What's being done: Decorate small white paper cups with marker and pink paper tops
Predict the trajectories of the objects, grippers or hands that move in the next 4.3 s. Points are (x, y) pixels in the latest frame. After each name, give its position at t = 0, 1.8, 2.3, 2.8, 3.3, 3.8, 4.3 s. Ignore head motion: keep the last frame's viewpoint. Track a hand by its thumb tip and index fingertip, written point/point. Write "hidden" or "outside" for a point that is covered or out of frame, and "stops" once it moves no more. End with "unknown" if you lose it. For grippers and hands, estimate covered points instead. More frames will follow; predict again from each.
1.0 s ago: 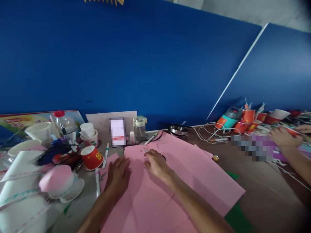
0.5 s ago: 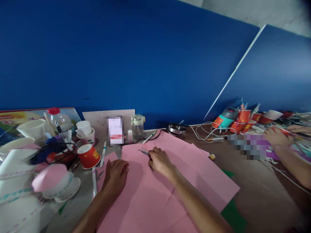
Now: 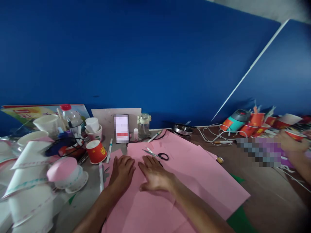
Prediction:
red paper cup with yellow print: (96, 151) (97, 149) (108, 157) (120, 166) (133, 176) (139, 188) (142, 194)
left hand: (132, 166)/(135, 162) (104, 146)/(86, 138) unknown
right hand: (139, 189)/(138, 163) (138, 167)/(137, 158) (138, 165)/(140, 156) (135, 171)/(135, 163) (144, 159)/(139, 149) (143, 161)/(139, 155) (142, 162)/(139, 157)

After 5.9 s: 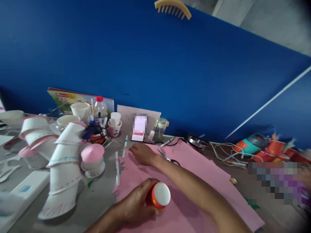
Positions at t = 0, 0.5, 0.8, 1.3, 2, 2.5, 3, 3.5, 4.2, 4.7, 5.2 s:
white marker with teal band: (125, 146) (125, 143) (135, 140) (152, 159) (150, 159) (171, 143) (166, 144) (180, 163) (167, 181) stops
white marker cap: hidden hidden hidden (145, 170) (143, 169) (138, 164) (139, 185) (139, 181) stops
left hand: (156, 214)/(162, 188) (157, 214)/(162, 189) (157, 217)/(160, 185) (144, 170)/(141, 165) (141, 169)/(143, 170) (141, 165)/(139, 162) (146, 180)/(145, 177) (145, 177)/(147, 174) (143, 179)/(147, 177) stops
right hand: (133, 154)/(130, 152) (122, 155)/(122, 155) (134, 141)/(133, 140) (157, 149)/(157, 151) (152, 156)/(150, 159) (174, 141)/(171, 143) (169, 142)/(167, 142) (182, 166)/(175, 157) (162, 220)/(161, 176) (161, 215)/(160, 178) (159, 216)/(158, 180)

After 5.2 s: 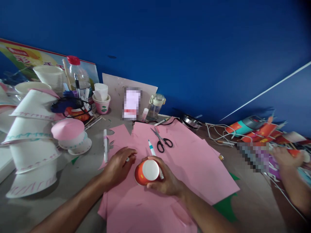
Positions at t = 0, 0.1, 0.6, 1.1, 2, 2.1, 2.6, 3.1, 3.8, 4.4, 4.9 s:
white marker with teal band: (155, 158) (156, 158) (155, 158) (155, 158) (155, 159) (156, 159) (164, 154) (169, 148) (139, 151) (136, 154) (135, 154)
white marker cap: (127, 159) (127, 159) (127, 159) (120, 157) hidden hidden hidden hidden hidden hidden hidden
left hand: (134, 156)/(137, 154) (134, 156)/(137, 154) (134, 156)/(137, 155) (130, 151)/(133, 151) (147, 183)/(156, 178) (148, 184)/(157, 179) (150, 186)/(158, 180) (154, 193)/(162, 183) (167, 186)/(165, 179) (167, 187)/(166, 179) (169, 189)/(167, 180)
right hand: (146, 190)/(148, 158) (147, 190)/(148, 158) (147, 190)/(148, 159) (147, 190)/(148, 159) (146, 186)/(147, 160) (146, 186)/(147, 161) (159, 174)/(157, 151) (175, 143)/(165, 145) (134, 148)/(138, 154) (130, 155)/(135, 158) (129, 155)/(133, 158)

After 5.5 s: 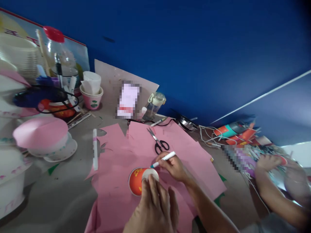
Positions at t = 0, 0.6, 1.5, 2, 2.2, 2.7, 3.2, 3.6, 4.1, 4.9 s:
red paper cup with yellow print: (142, 181) (154, 174) (155, 187) (155, 187) (156, 188) (155, 189) (155, 189) (152, 185) (153, 144) (153, 142)
white marker with teal band: (163, 160) (186, 216) outside outside outside outside (215, 205) (195, 185) (181, 144) (237, 148)
white marker cap: hidden hidden hidden hidden hidden hidden hidden (149, 172) (132, 142) (120, 124)
left hand: (165, 202)/(170, 190) (150, 186)/(168, 175) (155, 180)/(162, 172) unknown
right hand: (157, 159)/(156, 163) (163, 207)/(160, 209) (137, 227)/(128, 217) (133, 218)/(124, 209) (134, 223)/(125, 212) outside/(147, 227) (184, 194)/(182, 179) (141, 199)/(159, 158) (150, 144)/(159, 127) (176, 133)/(166, 120)

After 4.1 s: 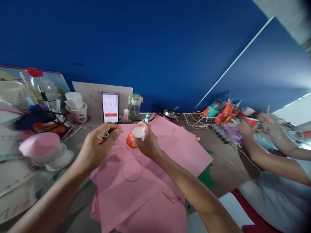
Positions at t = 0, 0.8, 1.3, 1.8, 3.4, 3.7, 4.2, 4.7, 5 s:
red paper cup with yellow print: (136, 137) (128, 133) (128, 133) (128, 133) (128, 133) (128, 133) (129, 133) (136, 123) (139, 120)
white marker with teal band: (145, 127) (144, 105) (136, 105) (130, 115) (102, 120) (117, 125) (115, 132) stops
white marker cap: (106, 135) (103, 128) (109, 130) (113, 131) hidden hidden hidden hidden hidden
large pink paper sheet: (133, 173) (133, 173) (133, 173) (133, 173) (133, 173) (133, 173) (133, 173) (133, 173) (138, 163)
left hand: (119, 129)/(120, 133) (110, 126)/(110, 124) (113, 131)/(115, 128) (116, 132)/(119, 129) (101, 130)/(91, 119) (112, 135)/(113, 136) (122, 153)/(117, 149) (117, 155)/(114, 152) (119, 157)/(117, 156)
right hand: (133, 138)/(138, 122) (139, 121)/(133, 114) (129, 123)/(122, 130) (126, 125)/(119, 130) (133, 127)/(133, 123) (137, 130)/(136, 129) (125, 140)/(124, 127) (135, 125)/(134, 116) (138, 123)/(137, 113)

